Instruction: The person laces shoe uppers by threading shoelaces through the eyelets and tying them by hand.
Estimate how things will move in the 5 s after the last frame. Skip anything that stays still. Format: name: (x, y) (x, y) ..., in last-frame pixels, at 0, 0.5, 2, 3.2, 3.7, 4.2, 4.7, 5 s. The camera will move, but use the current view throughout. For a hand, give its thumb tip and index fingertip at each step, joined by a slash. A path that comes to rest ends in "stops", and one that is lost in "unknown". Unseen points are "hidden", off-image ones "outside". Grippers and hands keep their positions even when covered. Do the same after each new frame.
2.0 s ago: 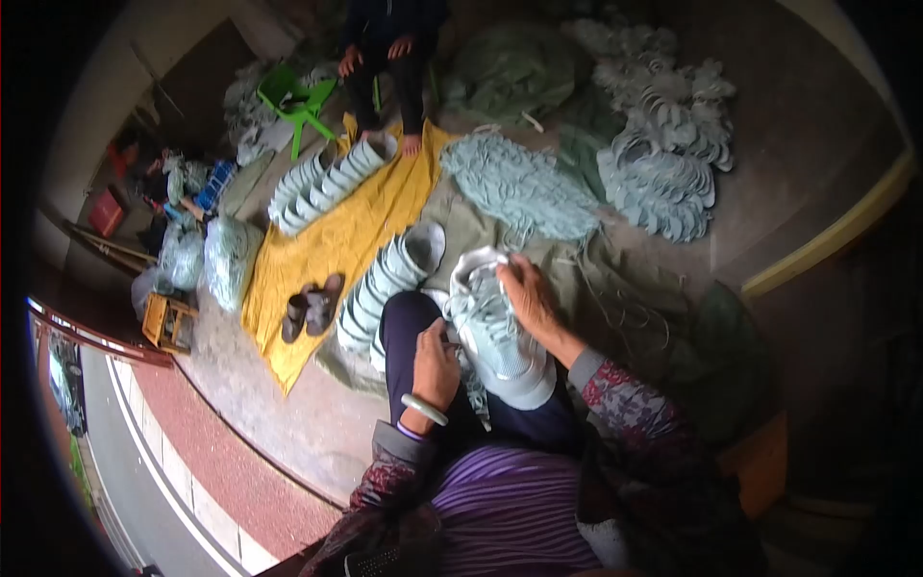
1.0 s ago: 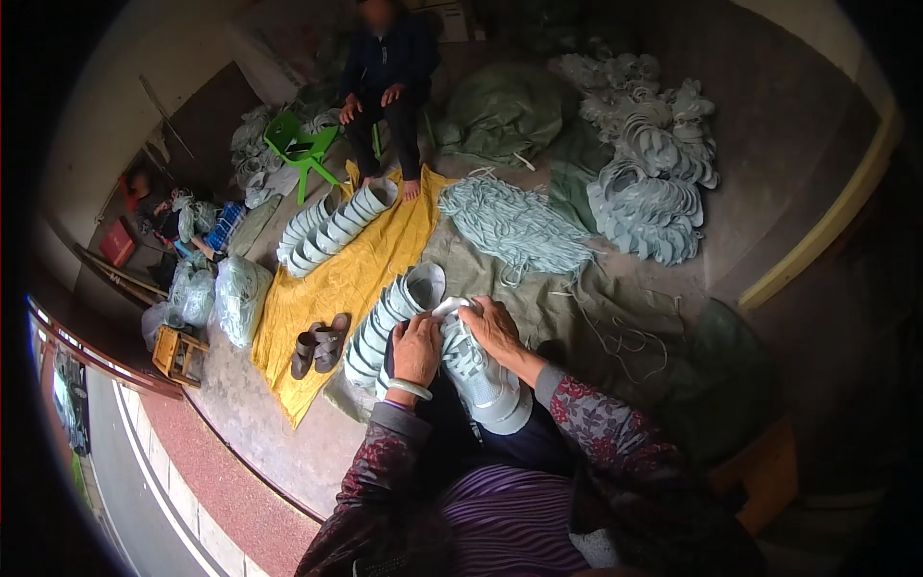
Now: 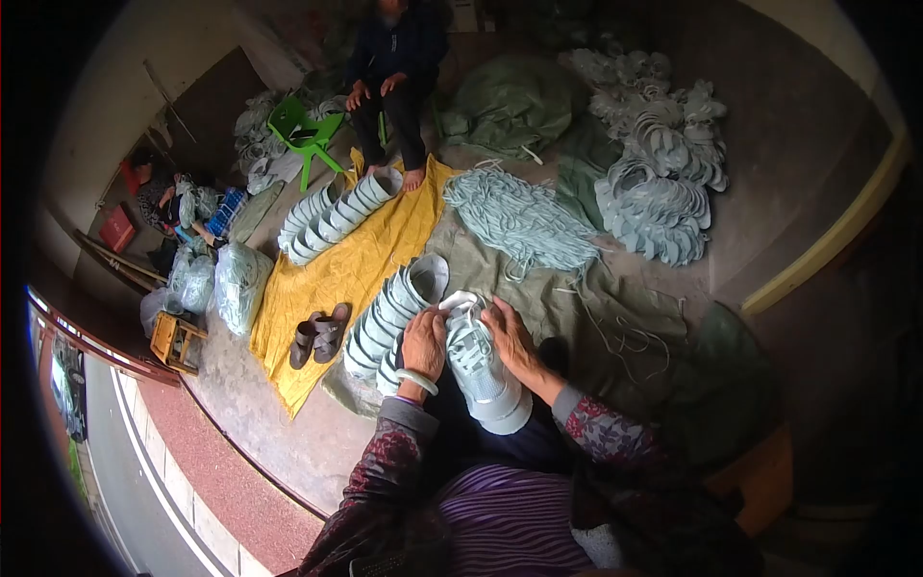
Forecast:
left hand: (437, 317)/(444, 316) (426, 320)/(441, 324) (424, 347)/(426, 340) (412, 341)/(416, 322) (421, 333)/(428, 328) (444, 329)/(445, 327) stops
right hand: (484, 312)/(496, 298) (476, 380)/(509, 334) (495, 373)/(505, 342) (476, 320)/(473, 308) (470, 318)/(473, 312) (477, 314)/(479, 314) stops

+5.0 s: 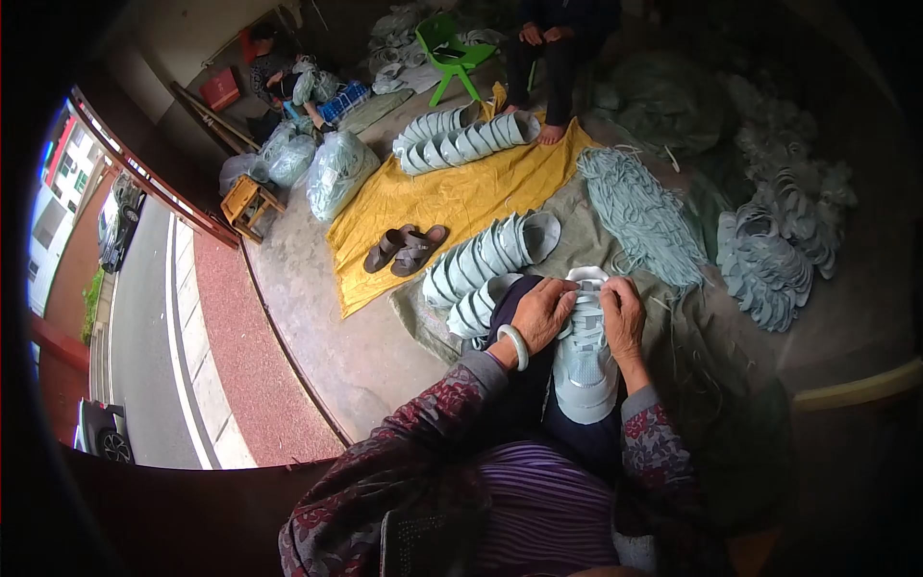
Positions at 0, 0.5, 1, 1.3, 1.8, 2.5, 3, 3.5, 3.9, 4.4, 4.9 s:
left hand: (572, 296)/(573, 288) (576, 295)/(573, 288) (589, 289)/(572, 292) (583, 289)/(573, 297) (577, 282)/(578, 286) (553, 280)/(556, 278) (555, 280)/(560, 278) (544, 274)/(552, 267) (544, 278)/(551, 268) stops
right hand: (606, 290)/(605, 289) (606, 290)/(607, 290) (608, 292)/(608, 290) (609, 291)/(609, 292) (610, 291)/(609, 291) (610, 291)/(604, 295) (592, 301)/(598, 297) (599, 294)/(600, 295) (601, 292)/(598, 295) (603, 290)/(597, 294) (626, 291)/(613, 287)

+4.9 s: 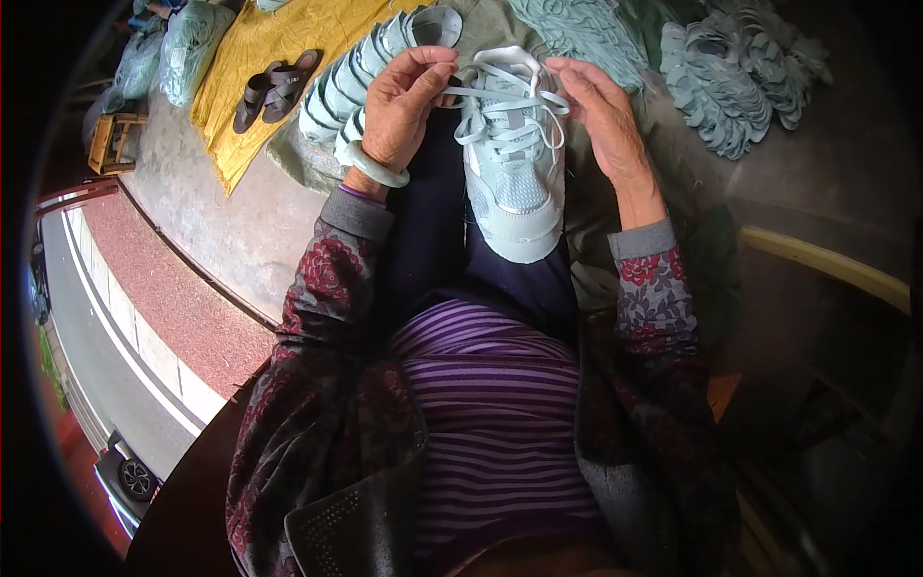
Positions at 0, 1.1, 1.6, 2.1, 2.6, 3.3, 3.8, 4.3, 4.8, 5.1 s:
light blue shoe upper: (513, 156) (512, 152) (512, 153) (512, 155) (512, 155) (524, 135) stops
light blue shoelace: (509, 108) (517, 119) (518, 120) (522, 105) (505, 108) (498, 120) (478, 129) (470, 117) (463, 140) (460, 128)
left hand: (442, 68)/(451, 54) (449, 68)/(460, 61) (438, 70)/(452, 58) (438, 69)/(444, 55) (472, 144)/(466, 125) (462, 134)/(457, 151) (461, 179)/(456, 177) (456, 188)/(457, 173) (434, 246)/(430, 243) (424, 205)/(430, 191)
right hand: (571, 73)/(548, 70) (633, 112)/(607, 115) (643, 115)/(611, 120) (705, 53)/(675, 27) outside (525, 89)/(517, 79) (507, 126)/(505, 118) (488, 207)/(498, 187) (492, 230)/(496, 221) (477, 240)/(489, 241)

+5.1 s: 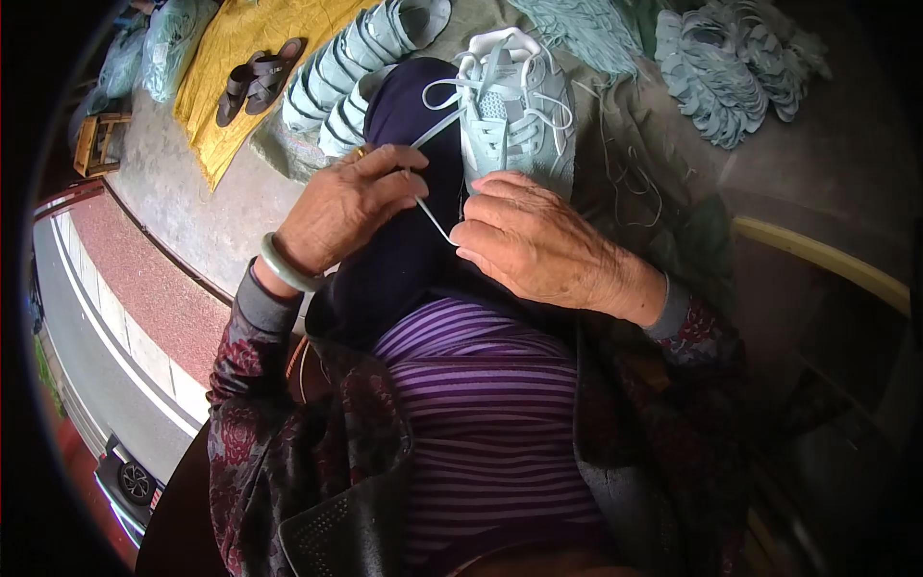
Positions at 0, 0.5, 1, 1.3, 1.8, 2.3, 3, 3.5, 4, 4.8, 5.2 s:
light blue shoelace: (450, 124) (440, 142) (437, 150) (439, 149) (434, 149) (497, 143) (406, 91) (499, 111) (509, 108) (498, 125) (500, 128)
left hand: (412, 206)/(418, 191) (387, 239)/(387, 247) (378, 285)/(377, 298) (366, 309)/(367, 322) (426, 145)/(422, 130) (460, 115)/(454, 118) (250, 147)/(261, 137) (286, 147)/(281, 132) (477, 152)/(487, 138) (483, 146)/(478, 123) (489, 149)/(484, 122)
right hand: (469, 246)/(482, 247) (473, 270)/(473, 253) (456, 278)/(466, 268) (455, 279)/(453, 265) (423, 297)/(436, 286) (426, 296)/(441, 284) (434, 71)/(439, 63) (564, 131)/(571, 114) (539, 82)/(544, 74) (529, 126)/(529, 113) (534, 127)/(539, 118)

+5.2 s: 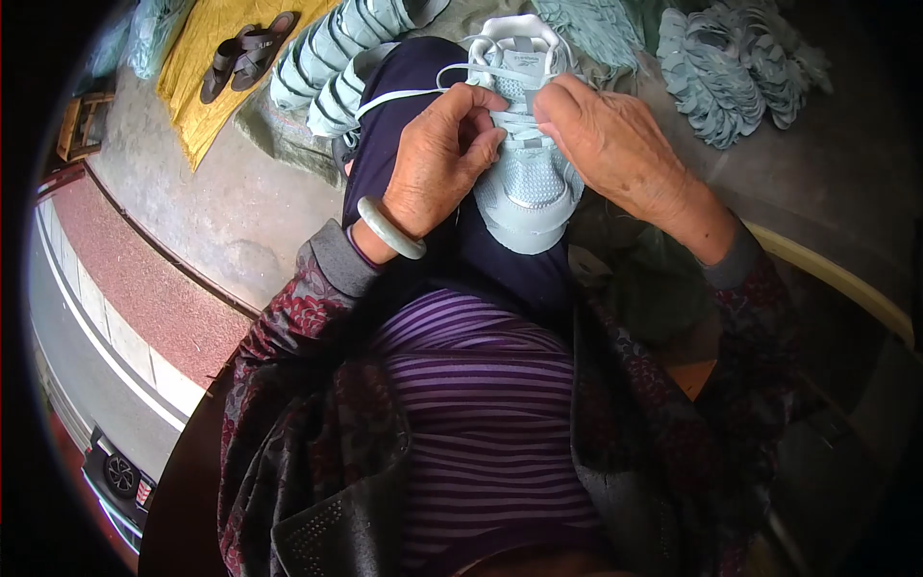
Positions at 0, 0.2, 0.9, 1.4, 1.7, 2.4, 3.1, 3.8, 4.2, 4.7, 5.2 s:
light blue shoe upper: (525, 136) (528, 134) (544, 140) (542, 137) (533, 137) (533, 142) (532, 145) (534, 147) (536, 146) (554, 143) (542, 146)
light blue shoelace: (516, 120) (523, 122) (601, 108) (591, 108) (585, 109) (580, 105) (587, 106) (588, 111) (588, 108) (560, 107) (540, 113)
left hand: (501, 140)/(499, 111) (502, 141)/(500, 113) (503, 142)/(501, 108) (506, 212)/(510, 185) (509, 208)/(521, 180) (496, 185)/(498, 173) (502, 145)/(499, 136) (497, 137)/(499, 120) (501, 132)/(503, 119) (515, 129)/(511, 117) (494, 137)/(504, 124)
right hand: (553, 122)/(560, 114) (563, 130)/(566, 121) (809, 120)/(796, 136) (783, 111)/(777, 144) (776, 118)/(761, 96) (818, 100)/(816, 90) unknown

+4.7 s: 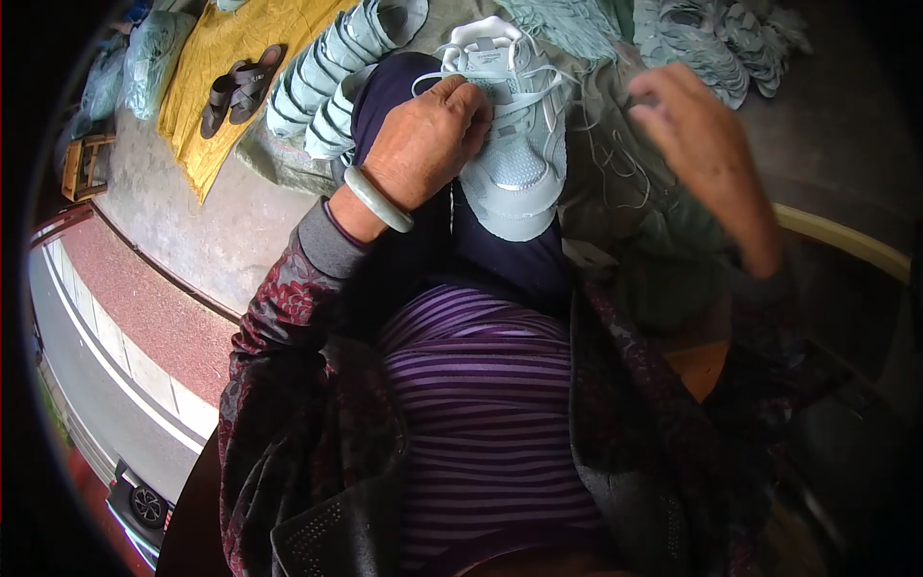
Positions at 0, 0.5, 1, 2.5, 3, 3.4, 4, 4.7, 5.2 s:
light blue shoe upper: (509, 128) (501, 133) (505, 132) (493, 136) (494, 135) (494, 134) (503, 133) (505, 147) (505, 147)
light blue shoelace: (519, 98) (504, 108) (502, 112) (450, 122) (486, 120) (494, 129) (556, 122) (609, 121) (514, 114)
left hand: (482, 125)/(476, 115) (465, 135)/(472, 121) (477, 144)/(475, 126) (268, 141)/(273, 123) (477, 152)/(476, 140) (481, 160)/(480, 143) (482, 168)/(480, 151) (479, 126)/(478, 109) outside
right hand: (641, 112)/(644, 94) (505, 152)/(520, 130) (502, 155)/(517, 128) (507, 137)/(508, 121) (508, 133)/(516, 121) (520, 136)/(520, 123) (822, 189)/(814, 175) unknown

